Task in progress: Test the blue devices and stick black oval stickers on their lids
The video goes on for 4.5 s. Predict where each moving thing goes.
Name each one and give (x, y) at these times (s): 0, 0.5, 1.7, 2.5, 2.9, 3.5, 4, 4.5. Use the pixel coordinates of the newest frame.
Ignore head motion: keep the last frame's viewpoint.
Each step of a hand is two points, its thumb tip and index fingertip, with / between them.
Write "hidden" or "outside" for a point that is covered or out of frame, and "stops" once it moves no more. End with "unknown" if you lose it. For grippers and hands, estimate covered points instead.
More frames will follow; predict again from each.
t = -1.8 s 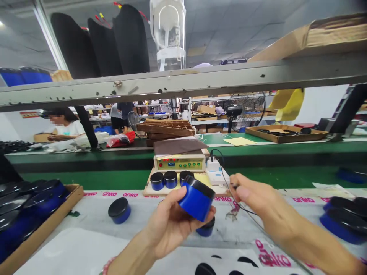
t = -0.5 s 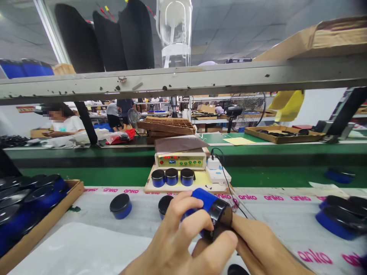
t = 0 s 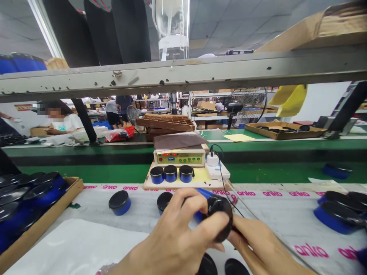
blue device with black lid: (214, 215) (237, 216) (225, 217) stops
blue device with black lid: (164, 202) (164, 202) (157, 211) stops
blue device with black lid: hidden (185, 203) (179, 211) (183, 216) stops
blue device with black lid: (170, 173) (170, 173) (170, 173) (170, 173) (170, 173) (168, 171) (179, 183) (160, 177)
black charging cable: (228, 196) (254, 188) (230, 192) (219, 169) (227, 181) (217, 176) (216, 180) (211, 203)
left hand: (216, 233)/(227, 215) (246, 241)/(243, 200) (166, 222)/(165, 194) (162, 177)/(156, 166) (163, 178)/(156, 165) (169, 180)/(161, 161) (186, 191)/(185, 171) (162, 172)/(157, 168)
right hand: (226, 229)/(224, 240) (266, 191)/(276, 202) (182, 213)/(180, 212) (179, 179)/(185, 179) (175, 174)/(178, 173) (164, 171)/(168, 169) (174, 177)/(182, 179) (187, 170)/(192, 168)

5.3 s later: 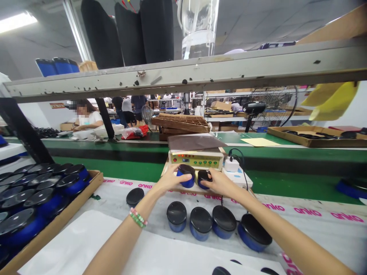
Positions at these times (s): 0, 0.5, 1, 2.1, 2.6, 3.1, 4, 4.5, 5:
blue device with black lid: (177, 216) (177, 216) (177, 216) (176, 218) (132, 215) (132, 219) stops
blue device with black lid: (224, 222) (224, 222) (224, 222) (224, 222) (224, 222) (222, 221) (206, 222) stops
blue device with black lid: (353, 188) (353, 188) (353, 188) (353, 188) (353, 188) (353, 188) (353, 188) (308, 172) (252, 231)
black charging cable: (245, 185) (246, 211) (246, 188) (227, 198) (273, 215) (278, 213) (258, 183) (282, 198) (263, 187)
left hand: (191, 176)/(187, 166) (188, 149)/(182, 142) (187, 183)/(182, 168) (183, 231)/(181, 208) (132, 223)/(130, 204) (223, 240)/(216, 208) (194, 185)/(194, 169) (217, 198)/(220, 191) (208, 195)/(224, 201)
right hand: (202, 180)/(206, 178) (206, 179)/(212, 176) (198, 179)/(201, 178) (174, 213)/(182, 212) (293, 141)/(293, 148) (229, 237)/(229, 224) (261, 194)/(268, 199) (294, 167)/(304, 170) (274, 223)/(265, 229)

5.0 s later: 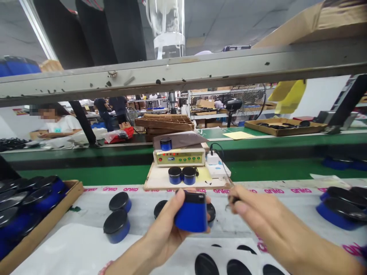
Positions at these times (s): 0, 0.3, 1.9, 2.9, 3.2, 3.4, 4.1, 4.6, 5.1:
blue device with black lid: (189, 175) (189, 175) (189, 175) (189, 175) (189, 175) (188, 175) (189, 171) (181, 142) (179, 142)
blue device with black lid: (192, 212) (187, 216) (233, 200) (231, 210) stops
black charging cable: (227, 174) (229, 186) (268, 183) (249, 195) (225, 171) (225, 169) (211, 177) (201, 183) (231, 188)
left hand: (182, 189)/(198, 192) (178, 191)/(193, 193) (238, 214)/(238, 179) (183, 189)/(179, 174) (180, 178)/(174, 165) (179, 178)/(174, 164) (195, 182)/(193, 162) (158, 164)/(159, 153) (178, 209)/(176, 190)
right hand: (233, 204)/(229, 211) (214, 219)/(225, 235) (300, 198)/(303, 208) (207, 216)/(210, 208) (193, 171)/(197, 169) (185, 174)/(188, 169) (188, 164)/(189, 162) (176, 134)/(179, 134) (211, 126)/(219, 126)

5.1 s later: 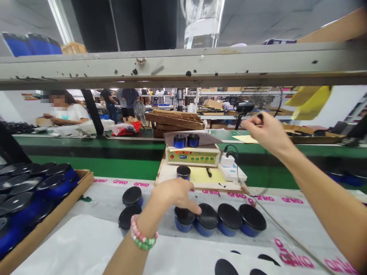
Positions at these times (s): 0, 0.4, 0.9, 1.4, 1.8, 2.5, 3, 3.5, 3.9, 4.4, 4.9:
blue device with black lid: (184, 218) (184, 218) (184, 218) (213, 227) (243, 230) stops
blue device with black lid: (206, 219) (214, 215) (216, 203) (212, 200) (214, 197) (208, 196) hidden hidden hidden (207, 196) (207, 196)
blue device with black lid: (252, 220) (253, 219) (254, 219) (256, 237) (232, 193) (225, 197) stops
blue device with black lid: hidden hidden hidden hidden hidden outside (350, 213) (273, 198) (284, 205) (291, 209) (281, 220)
black charging cable: (259, 195) (270, 197) (279, 204) (275, 203) (270, 193) (259, 180) (292, 210) (314, 196) (317, 199) (264, 181) (296, 213)
left hand: (200, 211)/(194, 190) (213, 234)/(212, 213) (214, 213)/(222, 196) (212, 234)/(207, 197) (218, 196)/(213, 186) (215, 202)/(205, 182) (248, 194)/(241, 191) (246, 181)/(251, 184) (275, 203)/(254, 181) (281, 229)/(310, 230) (270, 240)/(287, 194)
right hand: (238, 126)/(249, 128) (252, 229)/(252, 217) (250, 224)/(257, 226) (264, 244)/(263, 237) (230, 197)/(237, 197) (250, 208)/(248, 195) (325, 212)/(336, 209) (296, 208)/(292, 224) (296, 213)/(286, 216) (281, 224)/(270, 216) (290, 238)/(279, 237)

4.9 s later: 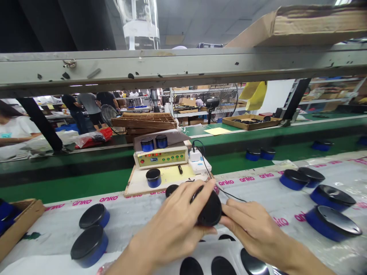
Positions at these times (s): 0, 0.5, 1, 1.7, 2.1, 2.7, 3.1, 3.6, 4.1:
blue device with black lid: (176, 226) (176, 226) (172, 226) (166, 226) stops
blue device with black lid: (153, 178) (153, 178) (153, 178) (162, 174) (171, 173) (171, 174) (157, 175) (155, 178) (154, 180)
blue device with black lid: (206, 206) (217, 197) (209, 202) stops
black charging cable: (229, 194) (239, 191) (208, 171) (206, 169) (206, 169) (206, 169) (220, 191) (221, 192) hidden
left hand: (210, 224)/(215, 181) (225, 216)/(228, 184) (179, 241)/(174, 207) (169, 180)/(163, 164) (177, 183)/(172, 161) (177, 182)/(172, 162) (163, 182)/(157, 168) (159, 185)/(155, 170) (159, 186)/(155, 171)
right hand: (224, 217)/(218, 218) (249, 177)/(245, 177) (210, 198)/(219, 200) (168, 171)/(168, 163) (170, 174)/(168, 165) (169, 176)/(167, 166) (188, 178)/(190, 175) (192, 189)/(192, 183) (202, 201)/(200, 190)

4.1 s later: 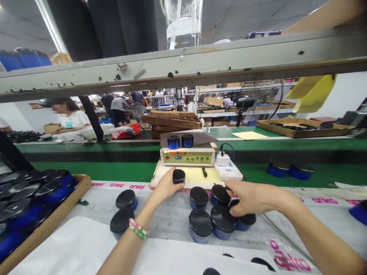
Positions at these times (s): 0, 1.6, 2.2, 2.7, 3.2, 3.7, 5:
blue device with black lid: (178, 177) (195, 175) stops
blue device with black lid: (243, 216) (201, 163) (217, 191) (214, 190) (214, 190) (214, 189) (170, 176)
black charging cable: hidden (226, 189) (238, 207) (235, 207) (235, 208) (234, 206) (241, 192)
left hand: (183, 184)/(180, 169) (126, 226)/(130, 209) (234, 211)/(226, 170) (229, 208)/(219, 176) (229, 209)/(217, 177) (229, 206)/(219, 175) (208, 251)/(201, 216)
right hand: (233, 211)/(231, 198) (203, 160)/(203, 155) (218, 185)/(213, 178) (213, 183)/(212, 184) (212, 183)/(214, 187) (213, 181)/(208, 176) (227, 229)/(212, 215)

